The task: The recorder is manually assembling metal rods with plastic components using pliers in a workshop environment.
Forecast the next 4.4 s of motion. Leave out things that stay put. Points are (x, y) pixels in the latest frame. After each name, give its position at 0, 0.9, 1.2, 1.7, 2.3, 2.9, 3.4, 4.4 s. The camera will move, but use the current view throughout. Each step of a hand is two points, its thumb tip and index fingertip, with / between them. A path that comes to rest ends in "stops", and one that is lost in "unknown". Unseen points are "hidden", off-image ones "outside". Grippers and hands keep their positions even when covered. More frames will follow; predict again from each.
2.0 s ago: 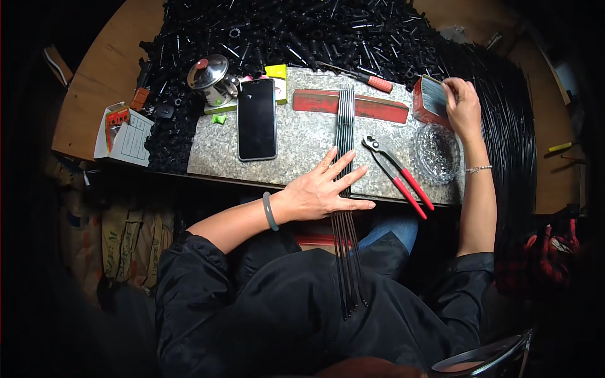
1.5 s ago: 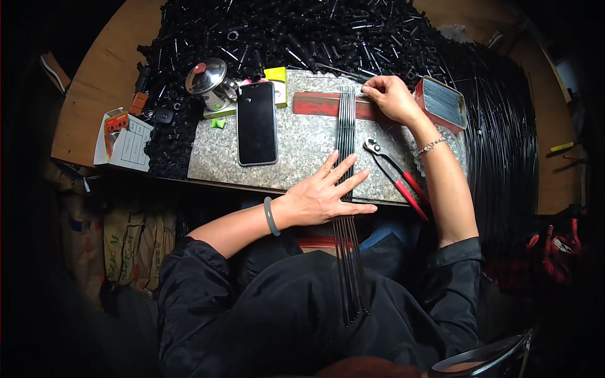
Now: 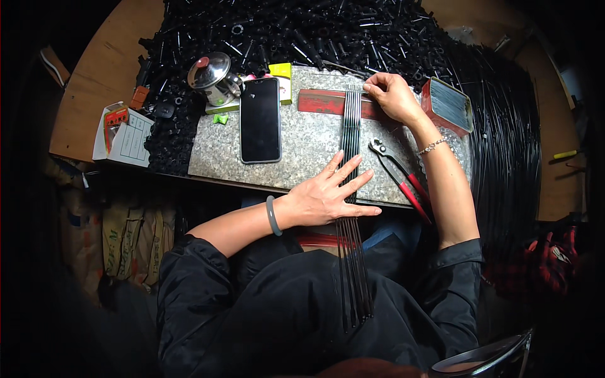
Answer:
bundle of black metal ribs: (349, 210) (348, 211) (348, 211) (350, 212) hidden hidden (350, 201) (360, 246)
right hand: (365, 85)/(369, 89) (364, 85)/(367, 86) (364, 84)/(367, 84) (363, 84)/(365, 84) (364, 83)/(366, 82) (362, 83)/(364, 82) (391, 64)/(389, 65) (425, 271)/(429, 277)

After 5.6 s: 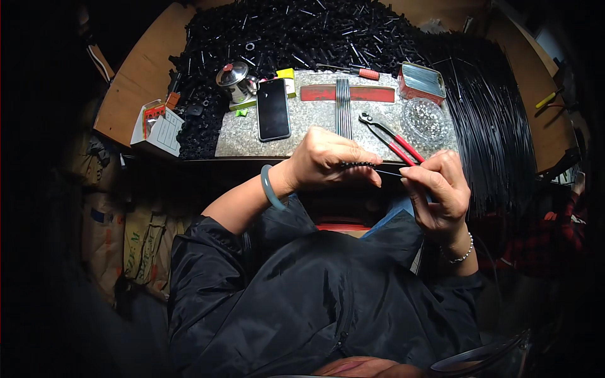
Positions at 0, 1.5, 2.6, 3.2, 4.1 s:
thin metal tie wire: (388, 173) (383, 163) (366, 169) (381, 169) hidden
left hand: (370, 180)/(376, 160) (370, 173)/(375, 159) (368, 176)/(380, 162) (340, 172)/(366, 131) (343, 174)/(338, 181)
right hand: (410, 177)/(409, 171) (401, 176)/(396, 160) (388, 176)/(378, 159) (356, 195)/(368, 139) (369, 259)/(401, 222)

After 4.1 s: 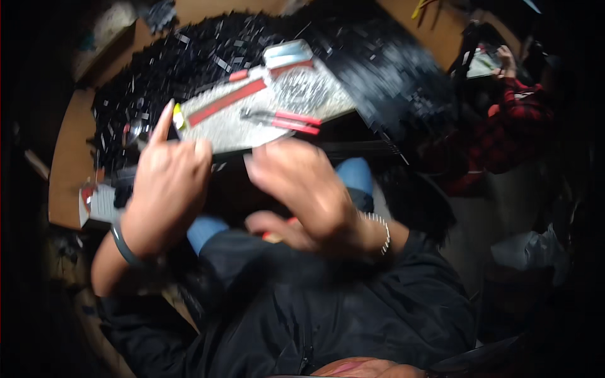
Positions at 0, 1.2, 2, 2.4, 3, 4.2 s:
bundle of black metal ribs: hidden (282, 198) (285, 189) (289, 183) (293, 189) (285, 186)
left hand: (199, 156)/(199, 163) (241, 143)/(251, 121) (203, 72)/(206, 65) (239, 65)/(240, 64) (208, 68)/(210, 61) (241, 61)/(244, 59)
right hand: (261, 219)/(254, 167) (270, 170)/(264, 183) (275, 158)/(270, 175) (280, 155)/(274, 171) (283, 152)/(278, 168) (276, 155)/(271, 171)

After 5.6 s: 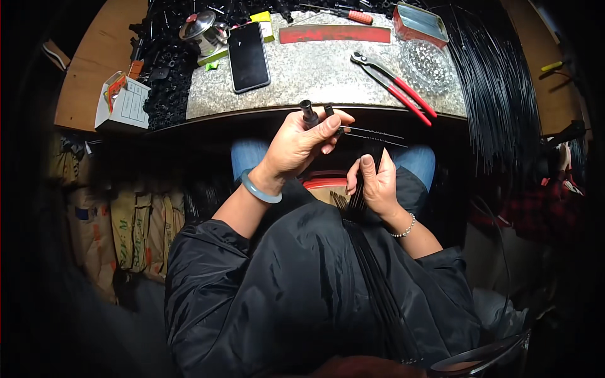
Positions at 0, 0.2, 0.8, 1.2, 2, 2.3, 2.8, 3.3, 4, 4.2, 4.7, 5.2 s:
long black plastic runner: (308, 112) (304, 110) (315, 109) (313, 115) (310, 126) (311, 125) (317, 124) (314, 119) (310, 139) (294, 112) (347, 91) (351, 96)
short black plastic hub: (330, 113) (326, 111) (340, 115) (346, 116) (348, 116) (349, 121) (352, 121) (349, 120) (350, 118) (352, 116) (349, 125) hidden
thin metal tie wire: (376, 132) (372, 130) (362, 129) (365, 126) (373, 127) (371, 125) (367, 122) (362, 120) (363, 120) (358, 123) (356, 122) (365, 120)
thin metal tie wire: (378, 141) (373, 137) (367, 136) (367, 133) (374, 133) (371, 132) (370, 129) (362, 125) (367, 128) stops
left hand: (334, 116)/(348, 118) (327, 110)/(347, 111) (340, 114)/(349, 116) (341, 120)/(350, 119) (349, 136)/(351, 116) (347, 135)/(353, 119) (347, 136)/(354, 127) (344, 132)/(349, 132) (339, 130)/(336, 126) (318, 110)/(315, 97) (340, 83)/(357, 87) (351, 102)/(362, 103)
right hand: (366, 154)/(358, 154) (362, 152)/(354, 153) (354, 152)/(341, 152) (353, 150)/(342, 149) (361, 147)/(347, 147) (360, 147)/(342, 152) (365, 142)/(340, 157) (366, 136)/(331, 159) (364, 137)/(343, 168) stops

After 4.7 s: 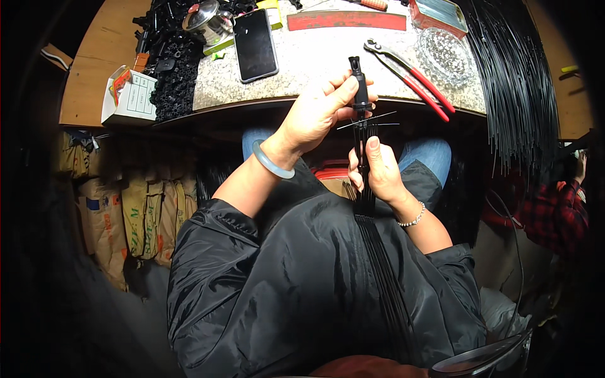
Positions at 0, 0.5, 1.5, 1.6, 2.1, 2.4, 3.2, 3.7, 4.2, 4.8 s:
bundle of black metal ribs: (364, 215) (366, 214) (365, 217) (365, 219) (379, 247) (374, 172) (356, 123) (347, 124) stops
long black plastic runner: (359, 85) (363, 91) (373, 101) (375, 102) (394, 153) (394, 104) (378, 59) (361, 60) (355, 62) (352, 63)
thin metal tie wire: (369, 118) (379, 116) (383, 124) (387, 122) hidden hidden hidden hidden hidden hidden
thin metal tie wire: (380, 125) (384, 123) (385, 127) (377, 129) hidden hidden (402, 106) (394, 101) (383, 103) hidden
left hand: (351, 77)/(370, 80) (362, 97)/(375, 98) (373, 144)/(376, 106) (374, 142)/(379, 109) (375, 190)/(387, 174) (364, 126)/(390, 121) (378, 100)/(365, 73) (357, 93)/(355, 76) (353, 95)/(351, 78) (354, 99)/(347, 73)
right hand: (374, 136)/(353, 166) (377, 135)/(355, 164) (386, 140)/(361, 169) (387, 141)/(362, 172) (392, 181)/(361, 188) (394, 139)/(360, 159) (371, 109)/(352, 115) (365, 117)/(365, 105) (365, 110)/(361, 105) (359, 108)/(358, 102)

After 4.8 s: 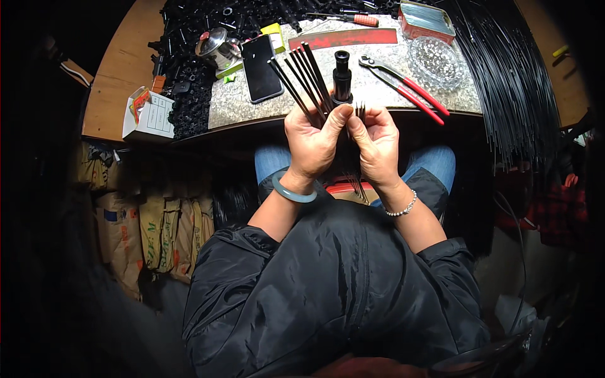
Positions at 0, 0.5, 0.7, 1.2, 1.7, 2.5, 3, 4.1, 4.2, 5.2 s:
long black plastic runner: (342, 78) (344, 80) (341, 78) (338, 80) (336, 81) (331, 81) (329, 78) (324, 85) (324, 85) (328, 80)
left hand: (346, 110)/(339, 88) (347, 108)/(336, 90) (346, 107)/(334, 88) (347, 108)/(336, 86) (346, 111)/(341, 89) (338, 113)/(337, 90) (341, 107)/(339, 94) (329, 117)/(331, 93) (328, 117)/(331, 93) (333, 113)/(334, 91)
right hand: (352, 118)/(351, 113) (352, 118)/(350, 120) (352, 118)/(351, 117) (351, 120)/(350, 115) (351, 116)/(348, 115) (345, 125)/(346, 123) (340, 125)/(347, 122) (346, 118)/(343, 117) stops

